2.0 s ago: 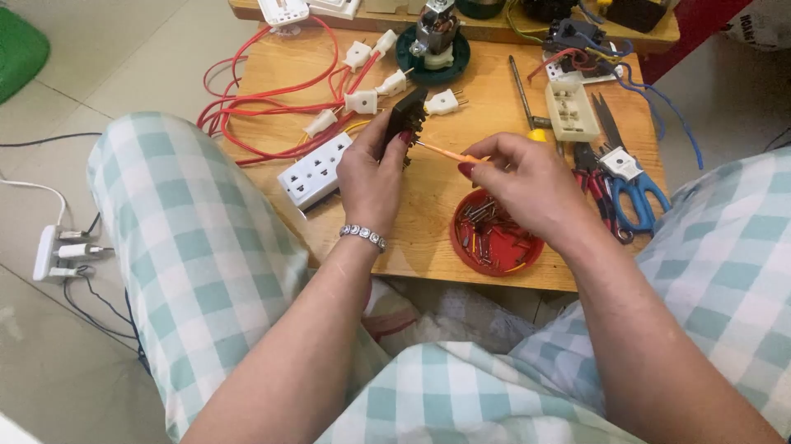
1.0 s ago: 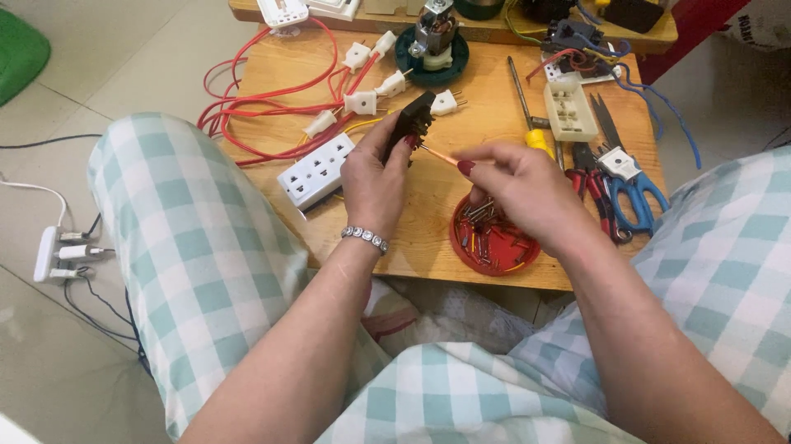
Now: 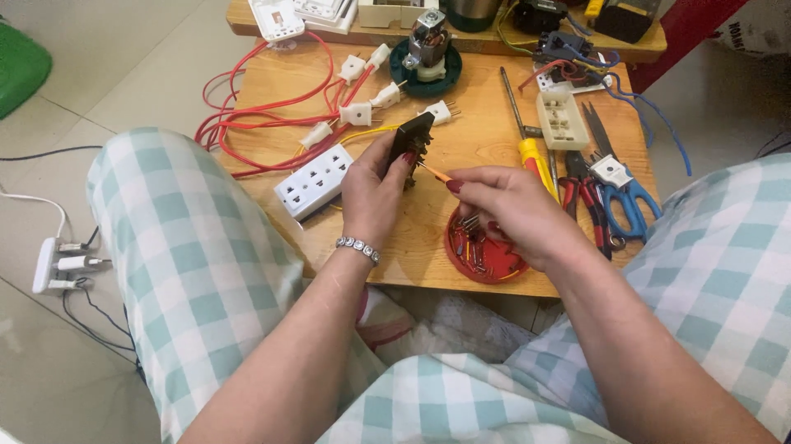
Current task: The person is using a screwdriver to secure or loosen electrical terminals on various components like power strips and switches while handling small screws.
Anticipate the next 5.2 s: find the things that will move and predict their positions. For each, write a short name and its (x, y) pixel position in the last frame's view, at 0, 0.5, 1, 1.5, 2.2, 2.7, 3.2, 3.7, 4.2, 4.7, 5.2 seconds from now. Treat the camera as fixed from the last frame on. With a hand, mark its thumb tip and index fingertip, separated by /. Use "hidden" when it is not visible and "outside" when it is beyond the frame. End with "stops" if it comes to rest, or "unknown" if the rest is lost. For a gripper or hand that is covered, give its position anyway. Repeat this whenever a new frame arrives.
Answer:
small orange screwdriver: (455, 184) (455, 184) (455, 186) (463, 193) (470, 201) (459, 181) (459, 185) (453, 184) (451, 185) (450, 188) (464, 199)

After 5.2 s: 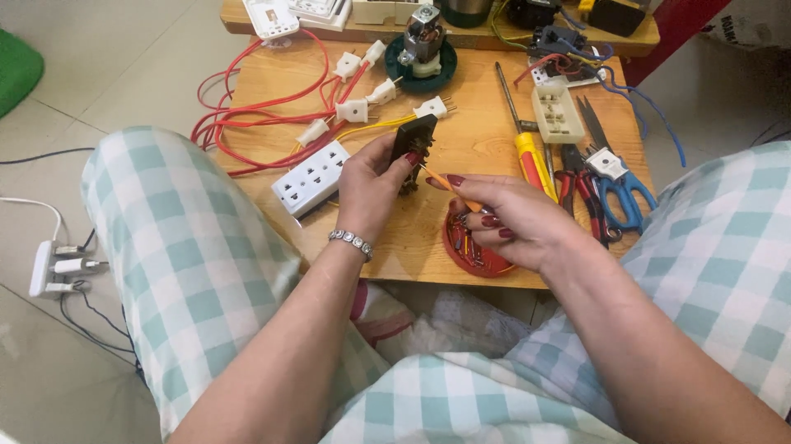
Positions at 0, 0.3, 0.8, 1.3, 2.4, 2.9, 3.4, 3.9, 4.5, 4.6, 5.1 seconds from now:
black socket base: (413, 148) (406, 145) (416, 148) (403, 151) (405, 154) (410, 153) (419, 150) (422, 150) (436, 144) (433, 147) (442, 161)
small orange screwdriver: (460, 195) (443, 186) (450, 185) (446, 182) (469, 160) (491, 174) stops
left hand: (413, 160)/(409, 137) (409, 157)/(405, 133) (416, 161)/(414, 136) (408, 158)/(399, 141) (408, 138)/(398, 135) (407, 145)/(397, 135) (411, 139)/(406, 129) (410, 139)/(405, 128) (394, 133)/(401, 132) (398, 132)/(402, 133) (407, 138)/(413, 148)
right hand: (455, 185)/(437, 183) (444, 200)/(430, 181) (457, 200)/(440, 182) (447, 192)/(432, 178) (479, 160)/(469, 148) (433, 178)/(439, 163) (438, 164)/(437, 161) (441, 164)/(438, 161) (458, 147)/(454, 151) (456, 150)/(453, 153) (489, 137)/(484, 143)

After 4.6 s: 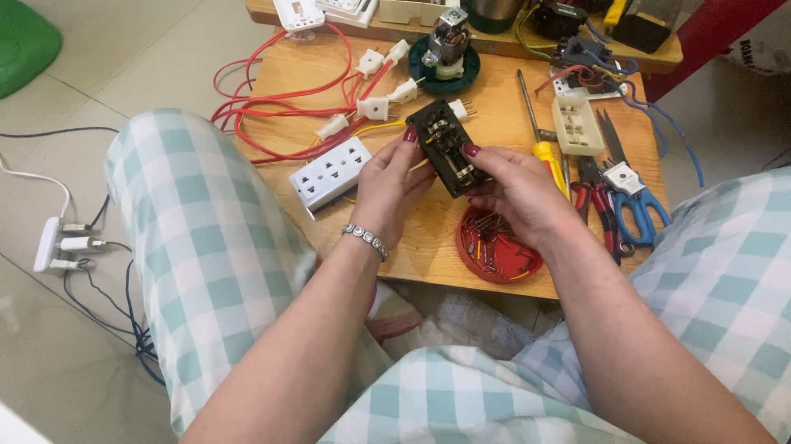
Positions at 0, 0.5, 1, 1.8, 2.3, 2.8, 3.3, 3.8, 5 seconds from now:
black socket base: (447, 148) (456, 163) (458, 148) (426, 151) (430, 152) (425, 165) (424, 166) (430, 152) (420, 150)
cream socket cover with scorch marks: (577, 125) (577, 125) (579, 121) (528, 93) (482, 119) (448, 143) (443, 151) (497, 112) (484, 161)
left hand: (414, 131)/(417, 133) (423, 137)/(427, 148) (420, 139)/(426, 133) (379, 137)/(405, 139) (377, 127)/(409, 135) (382, 125)/(416, 133) (382, 125)/(417, 134) (379, 126)/(410, 135) (376, 135)/(403, 136)
right hand: (471, 152)/(468, 155) (504, 141)/(498, 146) (545, 153)/(552, 145) (550, 119)/(546, 102) (515, 122)/(506, 127) (479, 144)/(468, 143) (472, 151)/(469, 147) (502, 141)/(497, 106) (514, 134)/(515, 127)

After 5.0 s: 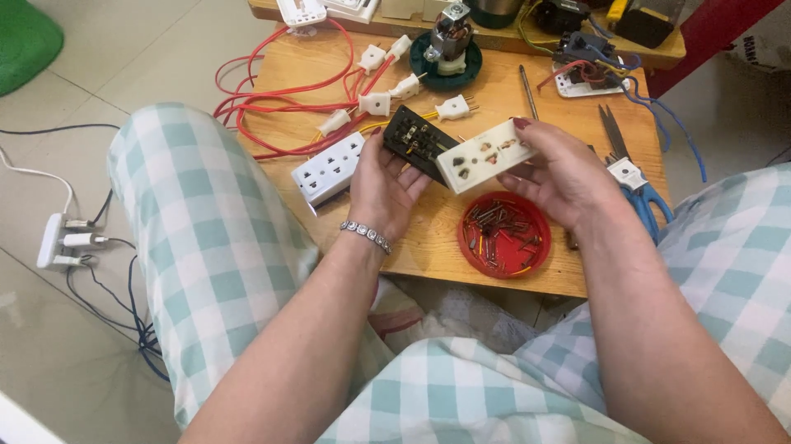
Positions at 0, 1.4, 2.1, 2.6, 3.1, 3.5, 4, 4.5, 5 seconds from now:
cream socket cover with scorch marks: (487, 155) (448, 141) (453, 135) (449, 137) (455, 141) (453, 140) (445, 142) (428, 128) (431, 132)
left hand: (378, 129)/(405, 131) (391, 128)/(418, 127) (400, 138)/(420, 129) (394, 131)/(412, 130) (398, 126)/(417, 132) (401, 128)/(417, 130) (447, 136)/(429, 130) (410, 120)/(406, 123) (416, 121)/(411, 124)
right hand: (517, 129)/(518, 122) (468, 139)/(495, 142) (485, 133)/(495, 146) (453, 146)/(489, 114) (450, 172)/(477, 135) (453, 176)/(478, 135) (448, 181)/(468, 135) (464, 134)/(460, 138) (466, 131)/(467, 127)

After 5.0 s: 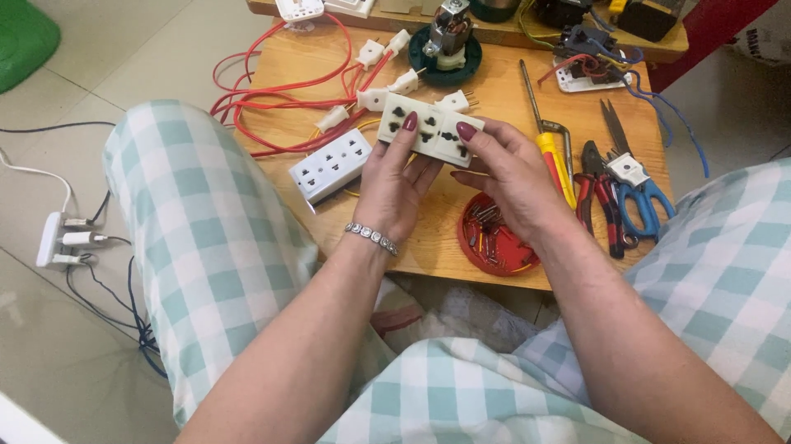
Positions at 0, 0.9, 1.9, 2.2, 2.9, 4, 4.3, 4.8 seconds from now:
black socket base: hidden hidden (462, 173) (468, 179) (480, 148) hidden hidden (464, 116)
cream socket cover with scorch marks: (430, 130) (440, 139) (467, 150) (472, 153) (482, 172) (461, 126) (463, 130) (479, 129)
left hand: (414, 118)/(410, 121) (430, 126)/(424, 128) (443, 134)/(413, 117) (433, 116)/(416, 106) (477, 173)/(469, 147) (438, 103)/(438, 126) (459, 134)/(442, 128) (476, 163)/(452, 129)
right hand: (466, 128)/(466, 124) (457, 134)/(460, 134) (488, 140)/(485, 137) (495, 143)/(489, 143) (505, 170)/(496, 154) (486, 123)/(487, 115) (486, 121)/(485, 114) (508, 113)/(500, 114)

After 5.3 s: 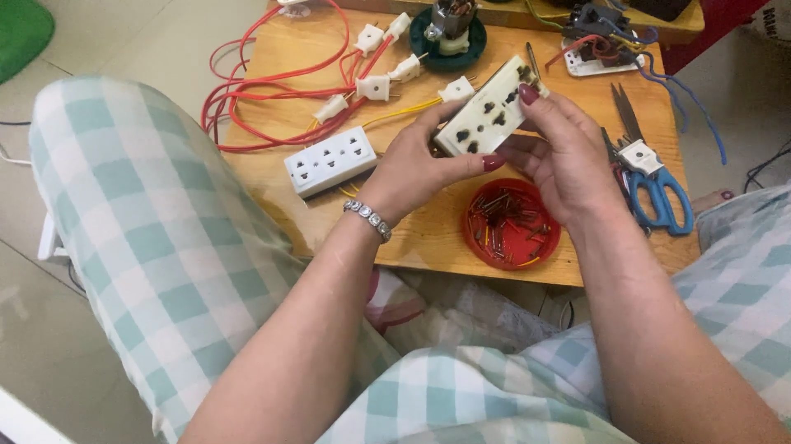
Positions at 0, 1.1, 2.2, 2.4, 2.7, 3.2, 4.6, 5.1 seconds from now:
black socket base: (467, 104) (435, 108) (430, 99) (429, 101) (428, 102) (430, 104) stops
cream socket cover with scorch marks: (492, 112) (454, 114) (450, 104) (450, 106) stops
left hand: (499, 159)/(465, 102) (461, 147)/(432, 125) (449, 140)/(421, 114) (450, 141)/(419, 116) (453, 142)/(422, 118) (455, 143)/(426, 120) stops
right hand: (524, 89)/(515, 97) (528, 180)/(517, 166) (537, 218)/(523, 214) (531, 207)/(513, 198) (542, 193)/(529, 184) (510, 214)/(513, 209) (532, 196)/(525, 188) (522, 193)/(517, 190)

